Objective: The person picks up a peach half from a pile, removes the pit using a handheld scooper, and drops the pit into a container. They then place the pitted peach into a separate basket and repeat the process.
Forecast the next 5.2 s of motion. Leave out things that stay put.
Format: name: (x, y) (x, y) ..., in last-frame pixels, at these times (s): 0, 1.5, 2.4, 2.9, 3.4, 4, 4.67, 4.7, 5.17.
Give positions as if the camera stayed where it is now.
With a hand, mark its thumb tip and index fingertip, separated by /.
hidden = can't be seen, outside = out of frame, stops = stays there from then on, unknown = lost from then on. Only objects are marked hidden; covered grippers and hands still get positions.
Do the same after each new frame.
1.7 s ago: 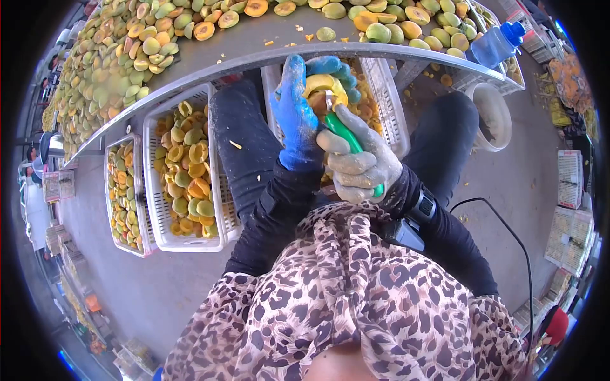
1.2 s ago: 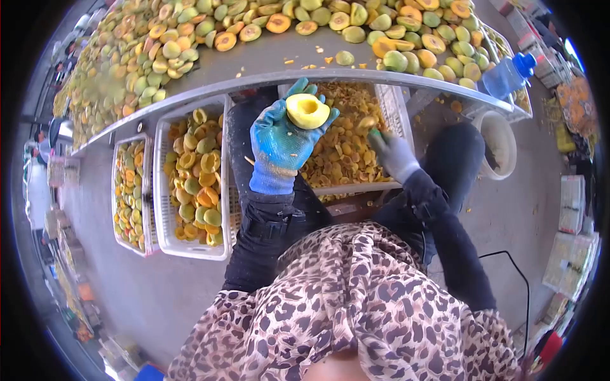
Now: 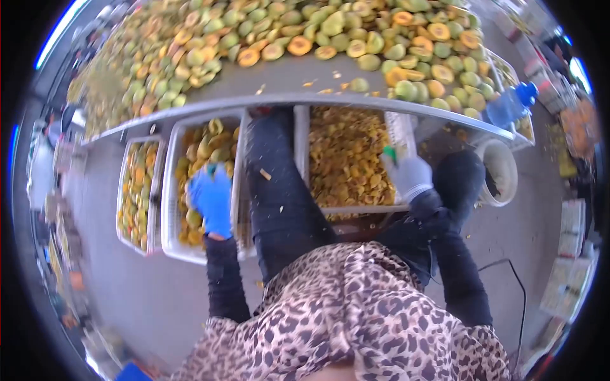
green-handled pit scooper: (389, 152) (366, 158) (384, 147) (359, 173) (387, 129) (368, 139) (379, 168) (381, 166) (386, 147)
yellow peach half: hidden (367, 139) (333, 168) hidden hidden hidden hidden hidden hidden
yellow-green peach half: (369, 63) (369, 63) (369, 63) (369, 63) (360, 68) (361, 120) (363, 134) (364, 133) (335, 113)
left hand: (225, 163)/(224, 157) (343, 98)/(366, 117) (322, 163)/(320, 145) (367, 73)/(367, 53) (367, 59)/(373, 62) (370, 109)/(356, 74) (346, 100)/(371, 106) (347, 100)/(371, 107) (317, 88)/(340, 96)
right hand: (385, 153)/(397, 155) (372, 156)/(367, 173) (376, 151)/(389, 153) (356, 175)/(366, 176) (383, 135)/(385, 133) (366, 146)/(366, 151) (381, 148)/(380, 189) (382, 147)/(381, 187) (374, 153)/(381, 162)

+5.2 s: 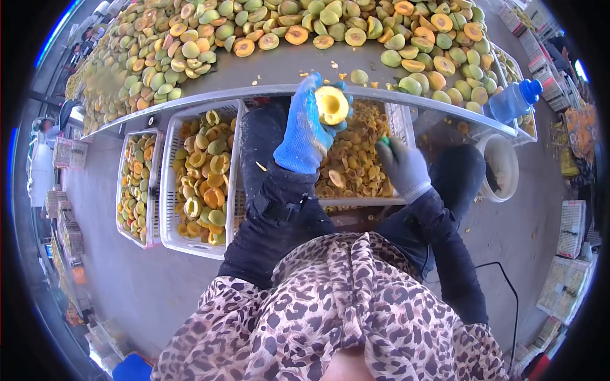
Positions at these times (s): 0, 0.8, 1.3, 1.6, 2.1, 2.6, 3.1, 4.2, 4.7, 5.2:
green-handled pit scooper: (384, 141) (385, 151) (364, 171) (379, 159) (397, 113) (384, 132) (378, 150) (368, 139) (378, 158) (383, 160)
green peach half: (410, 86) (410, 86) (414, 83) (361, 68) (381, 98) (368, 112) (366, 133) (344, 137) hidden hidden
left hand: (312, 79)/(337, 87) (212, 151)/(206, 147) (424, 90)/(425, 83) (368, 70)/(364, 62) (363, 61)/(395, 79) (341, 83)/(362, 87) (349, 91)/(381, 117) (326, 118)/(336, 115) (240, 116)/(241, 106) (422, 88)/(431, 78)
right hand: (371, 146)/(378, 156) (380, 153)/(392, 158) (362, 175)/(371, 177) (378, 162)/(384, 165) (396, 117)/(391, 119) (385, 140)/(374, 145) (371, 159)/(372, 166) (364, 144)/(380, 149) (375, 156)/(385, 163) (380, 160)/(386, 169)

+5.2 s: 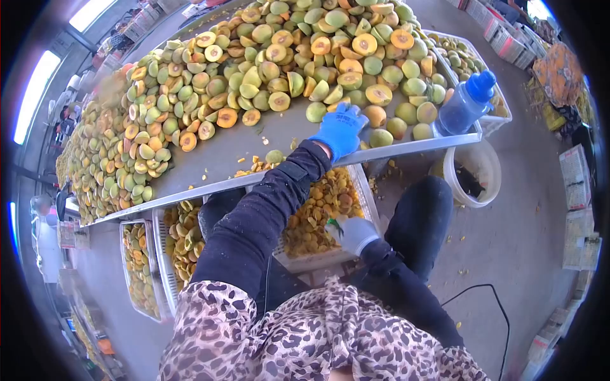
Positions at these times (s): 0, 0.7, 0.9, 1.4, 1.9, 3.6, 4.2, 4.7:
green-handled pit scooper: (333, 223) (315, 212) (307, 232) (290, 253) (305, 277) (326, 211) (320, 225) (300, 201)
yellow-green peach half: (355, 118) (299, 196) (291, 221) (292, 223) (309, 229) hidden hidden hidden
yellow-orange peach half: (325, 123) (325, 123) (325, 123) (325, 123) (325, 123) (325, 123) (321, 109) (279, 193)
left hand: (356, 136)/(364, 119) (301, 189)/(303, 170) (277, 207)/(298, 188) (258, 205)/(281, 198) (303, 224)/(301, 217) (185, 256)/(182, 260) (327, 116)/(317, 97) (253, 165)/(289, 157)
right hand: (327, 225)/(340, 228) (309, 222)/(315, 216) (300, 242)/(309, 236) (292, 257)/(309, 276) (286, 254)/(288, 256) (318, 211)/(338, 213) (315, 228)/(328, 228) (296, 210)/(303, 209)

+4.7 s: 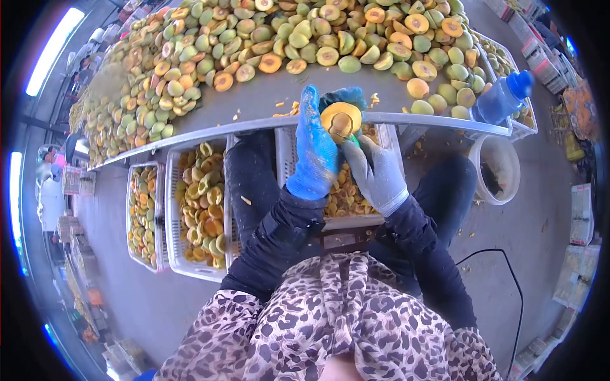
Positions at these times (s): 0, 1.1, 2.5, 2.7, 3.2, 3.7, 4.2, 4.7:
green-handled pit scooper: (351, 140) (350, 152) (329, 185) (344, 174) (344, 187) (329, 164) (290, 179) (302, 191)
yellow-orange peach half: (341, 120) (246, 165) hidden hidden hidden hidden hidden hidden
orange peach half: (270, 63) (270, 63) (270, 63) (270, 63) (272, 61) (259, 93) (272, 169) (294, 172)
left hand: (313, 93)/(347, 95) (227, 159)/(243, 142) (185, 247)/(179, 234) (175, 199)/(173, 193) (273, 61)/(268, 49) (251, 87)/(264, 82) (239, 157)/(274, 143) (269, 140)/(296, 154)
right hand: (347, 147)/(351, 151) (348, 158)/(349, 145) (321, 191)/(331, 183) (339, 179)/(352, 176) (340, 192)/(350, 189) (323, 172)/(330, 168) (284, 191)/(302, 189) (296, 201)/(313, 193)

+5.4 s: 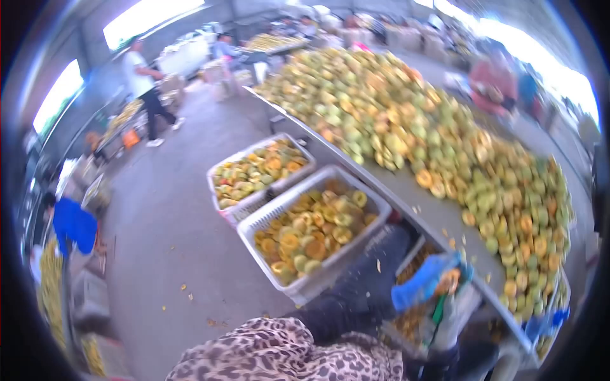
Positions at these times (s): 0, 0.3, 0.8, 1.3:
orange peach half: (448, 281) (448, 279) (458, 290) (439, 262)
left hand: (458, 252)/(464, 267) (461, 247)/(459, 270) (471, 264)/(467, 284) (434, 244)/(452, 246)
right hand: (459, 289)/(439, 292) (444, 294)/(431, 306) (466, 290)/(452, 289) (442, 304)/(448, 311)

